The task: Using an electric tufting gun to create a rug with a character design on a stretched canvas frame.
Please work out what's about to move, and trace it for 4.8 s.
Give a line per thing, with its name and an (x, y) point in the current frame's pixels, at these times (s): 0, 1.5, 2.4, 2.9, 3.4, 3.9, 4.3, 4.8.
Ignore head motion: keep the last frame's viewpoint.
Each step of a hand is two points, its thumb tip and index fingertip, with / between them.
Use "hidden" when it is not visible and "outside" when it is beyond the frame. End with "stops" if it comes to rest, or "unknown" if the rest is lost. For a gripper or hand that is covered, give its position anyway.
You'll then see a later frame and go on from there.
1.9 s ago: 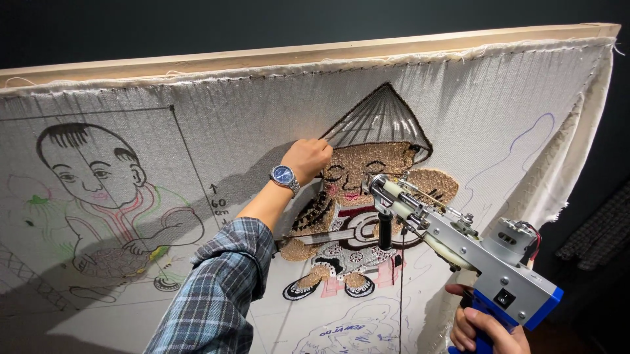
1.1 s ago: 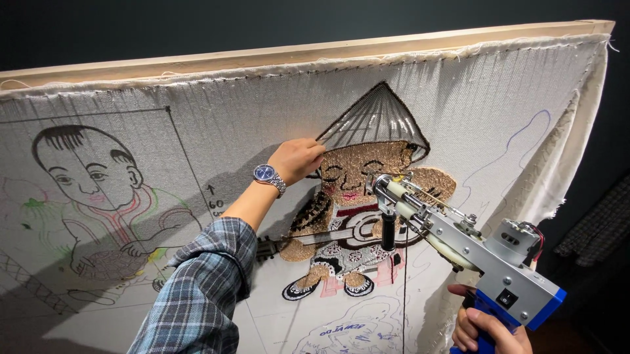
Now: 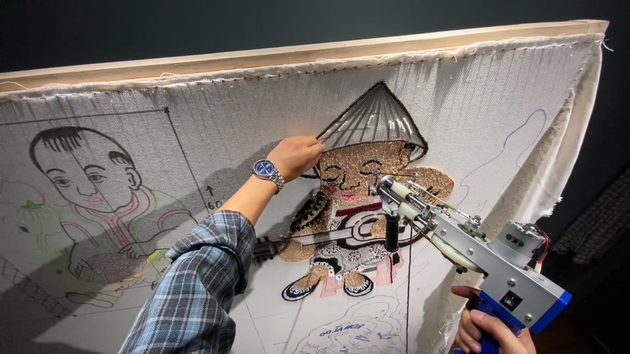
blue and silver tufting gun: (481, 258) (487, 261) (459, 254) (410, 253) (380, 249) (360, 247) (329, 266) (325, 278)
black yarn strand: (408, 295) (408, 297) (391, 312) (362, 328) (333, 328) (319, 317) (305, 320) (299, 321)
left hand: (319, 155)/(316, 152) (318, 148)/(319, 146) (350, 250)/(342, 241) (350, 258)/(344, 266) (322, 264)/(317, 273) (302, 260)/(306, 274) (282, 284)/(291, 285) (280, 292)/(283, 307)
right hand: (475, 315)/(459, 292) (478, 319)/(463, 296) (478, 312)/(451, 289) (447, 308)/(424, 292) (418, 290)/(414, 293) (419, 276)/(383, 284) (333, 202)/(330, 187) (312, 190)/(309, 166)

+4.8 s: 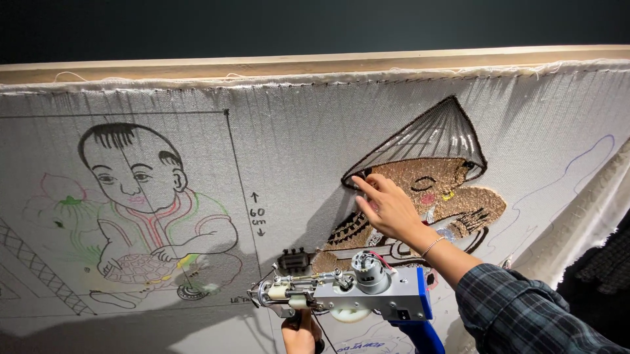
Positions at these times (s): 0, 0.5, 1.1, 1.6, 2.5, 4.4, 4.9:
blue and silver tufting gun: (354, 293) (360, 300) (365, 310) (366, 315) (368, 318) (233, 232) (302, 250)
black yarn strand: (327, 337) (331, 340) (329, 342) (330, 343) hidden (325, 304) (574, 167)
left hand: (307, 305)/(310, 322) (310, 306)/(312, 327) (313, 310)/(315, 329) (312, 312)/(314, 329) (316, 316)/(318, 333) (194, 262)/(199, 264) (257, 271)/(259, 277)
right hand: (359, 202)/(356, 176) (354, 209)/(355, 179) (352, 208)/(353, 177) (357, 208)/(356, 177) (359, 201)/(359, 172) (610, 331)/(589, 317) outside

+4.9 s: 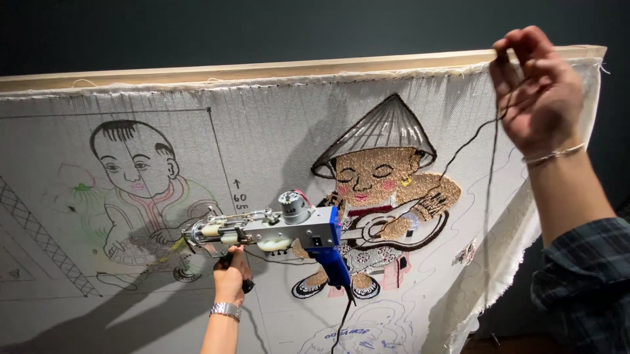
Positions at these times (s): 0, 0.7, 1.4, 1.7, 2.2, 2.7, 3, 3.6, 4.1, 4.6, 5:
blue and silver tufting gun: (279, 231) (319, 235) (383, 245) (406, 241) (445, 243) (446, 239) (445, 238) (446, 238) (449, 239) stops
black yarn strand: (468, 146) (300, 310) (311, 303) (338, 296) (367, 289) (368, 276) (370, 274) stops
left hand: (239, 247)/(240, 252) (272, 244)/(275, 249) (323, 231)/(326, 235) (348, 229)/(349, 232) (321, 173)/(320, 173) (321, 164)/(319, 166) (324, 163)/(324, 163) (320, 169)/(323, 170) (324, 175)/(325, 176) (326, 166)/(326, 168) (325, 172)/(327, 173)
right hand: (529, 72)/(520, 50) (382, 274)/(368, 252) (390, 276)/(394, 283) (416, 275)/(418, 282) (443, 273)/(441, 273) (442, 267)/(439, 266) (442, 266)/(439, 265) (442, 266)/(440, 266) (444, 267)/(443, 265) stops

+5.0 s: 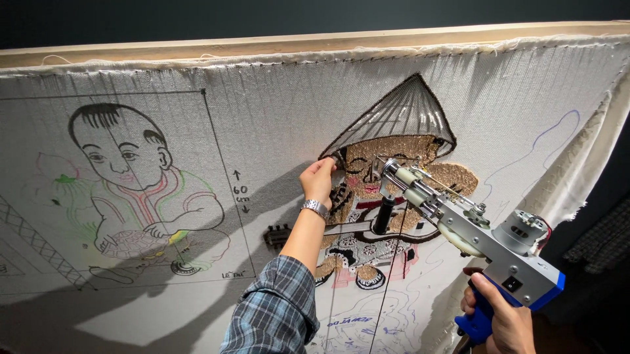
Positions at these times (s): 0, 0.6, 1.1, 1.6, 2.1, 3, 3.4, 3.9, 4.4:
right hand: (473, 276)/(468, 273) (474, 279)/(469, 276) (479, 278)/(475, 273) (474, 277)/(470, 275) (477, 274)/(471, 272) (478, 271)/(474, 267) (475, 272)/(472, 270) (483, 272)/(479, 269) (485, 274)/(483, 272)

